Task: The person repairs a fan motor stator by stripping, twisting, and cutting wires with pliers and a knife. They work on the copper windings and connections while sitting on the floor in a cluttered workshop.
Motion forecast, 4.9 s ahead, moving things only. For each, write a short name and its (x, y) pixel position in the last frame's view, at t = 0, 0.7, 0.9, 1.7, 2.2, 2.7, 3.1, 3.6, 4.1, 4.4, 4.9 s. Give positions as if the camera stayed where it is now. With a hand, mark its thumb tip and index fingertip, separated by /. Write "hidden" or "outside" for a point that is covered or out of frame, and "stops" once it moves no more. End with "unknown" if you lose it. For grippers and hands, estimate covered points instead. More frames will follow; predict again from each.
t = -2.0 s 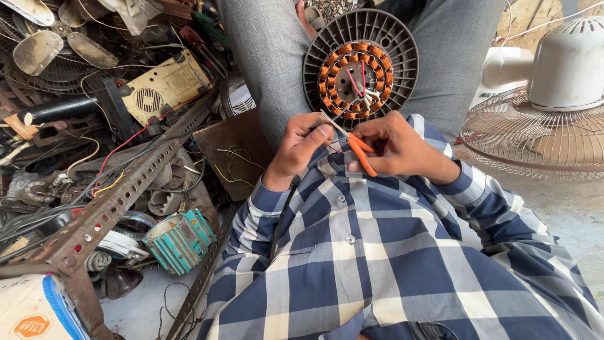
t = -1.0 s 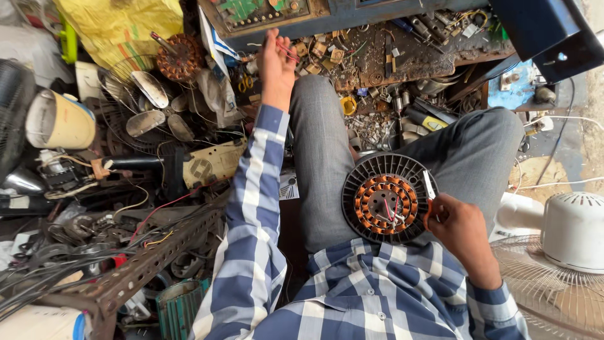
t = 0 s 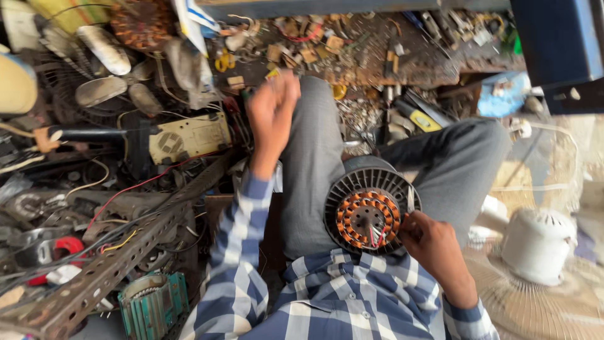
orange-handled scissors: (411, 210) (418, 235) (412, 249) (410, 283) (403, 276) (422, 276) (417, 295) (393, 284) (398, 273) (391, 276) (396, 274)
left hand: (293, 89)/(293, 78) (352, 284)/(346, 259) (367, 291)/(367, 267) (382, 264)/(385, 261) (387, 270)/(391, 259) (387, 271)/(389, 266) (380, 273)/(380, 254) (379, 277)/(380, 270) (380, 273)/(381, 270) (379, 277)/(382, 270) (380, 286)/(382, 268)
right hand: (402, 232)/(406, 225) (413, 256)/(426, 236) (407, 266)/(419, 247) (398, 300)/(412, 282) (403, 290)/(407, 276) (407, 285)/(420, 271) (401, 314)/(413, 298) (388, 307)/(397, 288) (400, 289)/(402, 281) (387, 299)/(400, 279) (395, 286)/(403, 270)

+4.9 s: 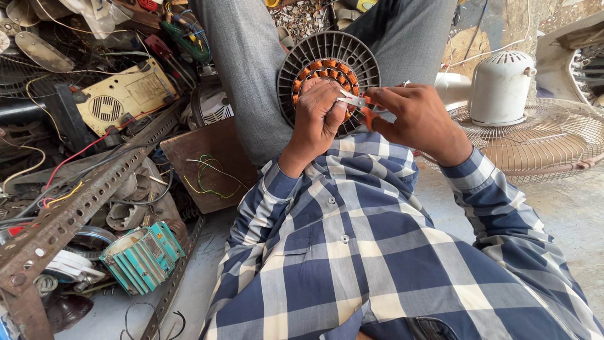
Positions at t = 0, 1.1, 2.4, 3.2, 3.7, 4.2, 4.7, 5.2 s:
orange-handled scissors: (364, 105) (364, 89) (366, 111) (376, 109) (362, 108) (359, 106) (362, 101) (378, 98)
left hand: (346, 102)/(348, 99) (314, 73)/(327, 84) (346, 97)/(343, 94) (340, 91)/(345, 91) (341, 93)/(341, 91) (341, 91)/(341, 92) (344, 93)/(344, 92) (337, 92)/(342, 93)
right hand: (366, 119)/(369, 96) (367, 109)/(376, 101) (366, 129)/(370, 108) (365, 132)/(378, 112) (369, 128)/(368, 103) (368, 125)/(369, 110) (366, 118)/(366, 95) (363, 116)/(381, 80)

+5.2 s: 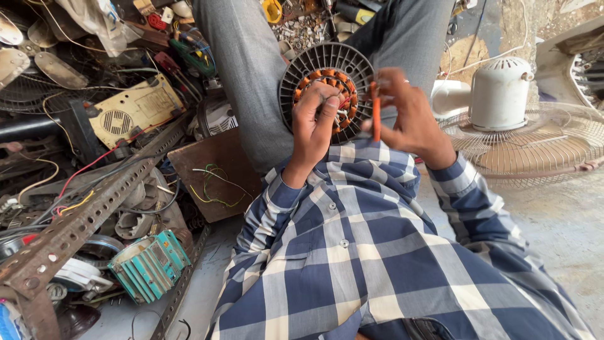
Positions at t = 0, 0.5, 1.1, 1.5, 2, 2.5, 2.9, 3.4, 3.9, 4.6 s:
orange-handled scissors: (375, 104) (365, 96) (362, 108) stops
left hand: (336, 98)/(341, 100) (311, 81)/(320, 91) (166, 126)/(147, 125) (323, 115)/(319, 100) (291, 105)/(290, 102) (260, 228)/(262, 218) (267, 261)/(272, 242) (260, 294)/(271, 259) (254, 290)/(272, 249) (214, 119)/(241, 114)
right hand: (362, 121)/(378, 87) (363, 117)/(375, 103) (354, 85)/(353, 84) (415, 40)/(433, 7) (411, 75)/(415, 62) (419, 59)/(401, 58) (419, 60)/(400, 61) (419, 60)/(399, 62) (419, 60)/(398, 62) (380, 37)/(376, 42)

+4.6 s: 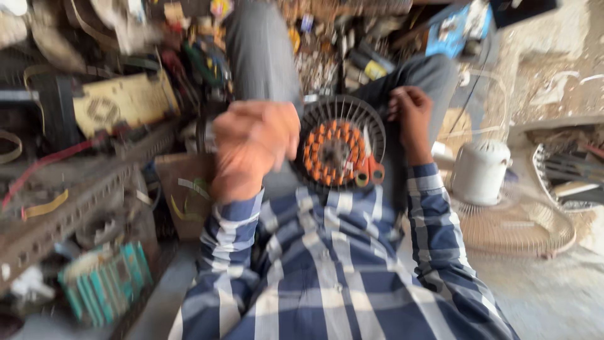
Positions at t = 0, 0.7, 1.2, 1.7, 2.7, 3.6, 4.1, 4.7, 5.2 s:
orange-handled scissors: (368, 161) (368, 161) (368, 161) (368, 161) (368, 161) (368, 161) (376, 159) (388, 174) (426, 70)
thin white cord: hidden outside outside outside outside (365, 52) (351, 37) outside outside
left hand: (257, 170)/(275, 158) (354, 68)/(351, 62) (355, 74)/(353, 66) (359, 60)/(359, 50) (371, 29)/(367, 29) outside outside outside outside
right hand: (396, 87)/(391, 91) (360, 67)/(363, 66) (360, 65)/(365, 63) outside outside (385, 106)/(391, 105) (375, 184)/(383, 169) (383, 185)/(399, 154) (417, 82)/(412, 87)

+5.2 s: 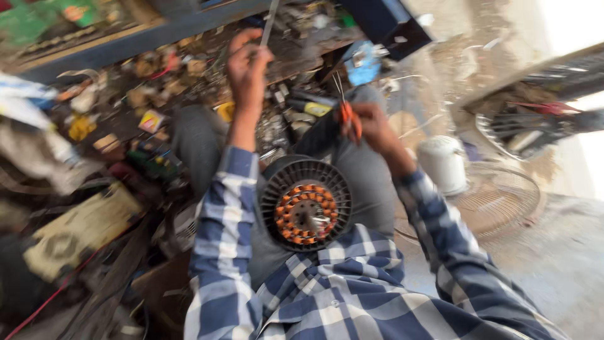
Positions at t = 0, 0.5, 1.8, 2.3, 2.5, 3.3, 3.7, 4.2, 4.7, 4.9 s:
orange-handled scissors: (346, 111) (285, 85) (285, 84) (283, 84) (283, 84) (290, 82) (289, 75) (337, 190) (329, 198) (351, 200)
thin white cord: (267, 30) (267, 41) (267, 44) (271, 45) (272, 45) (272, 51) (272, 53) (253, 77) (260, 310) (334, 332)
left hand: (268, 53)/(272, 59) (263, 58)/(268, 61) (259, 50)/(261, 65) (260, 51)/(260, 68) (262, 51)/(263, 68) (265, 55)/(263, 73) (266, 58)/(264, 75) (243, 63)/(243, 57) (263, 287)/(251, 283) (329, 317)/(323, 307)
right hand: (344, 122)/(342, 125) (286, 94)/(273, 90) (301, 75)/(286, 87) (296, 77)/(279, 89) (296, 76)/(278, 89) (306, 68)/(285, 87) (314, 73)/(291, 64) (342, 203)/(346, 189) (349, 212)/(357, 211) (371, 229)/(375, 218)

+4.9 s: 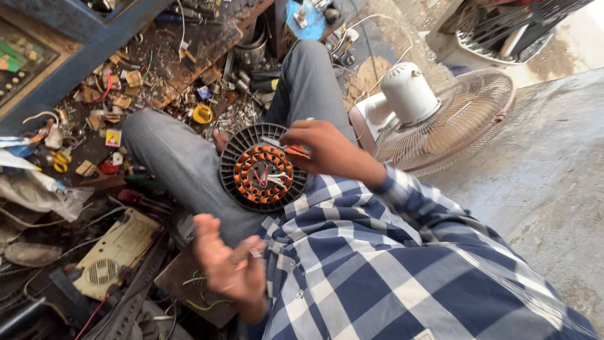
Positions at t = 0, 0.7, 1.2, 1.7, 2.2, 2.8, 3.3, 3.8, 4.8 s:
orange-handled scissors: (289, 149) (273, 144) stops
thin white cord: (255, 253) (274, 211) (266, 158) (262, 176) (263, 176) (261, 174) (248, 189) (255, 198) (256, 186)
copper-wound stator in black round housing: (263, 172) (263, 172) (263, 172) (251, 165) (247, 168) (241, 170) (233, 175) stops
left hand: (256, 244)/(254, 240) (268, 212)/(263, 209) (242, 202)/(233, 198) (259, 187)/(246, 184) (257, 182)/(253, 187) (254, 180)/(253, 189) (234, 214)/(232, 220) (251, 222)/(249, 227) (261, 192)/(247, 190)
right hand: (289, 164)/(288, 153) (280, 212)/(278, 206) (269, 173)/(271, 165) (262, 172)/(252, 168) (257, 176)/(250, 172) (254, 176)/(245, 171) (286, 145)/(276, 139) (277, 154)/(274, 149) (273, 203)/(266, 196)

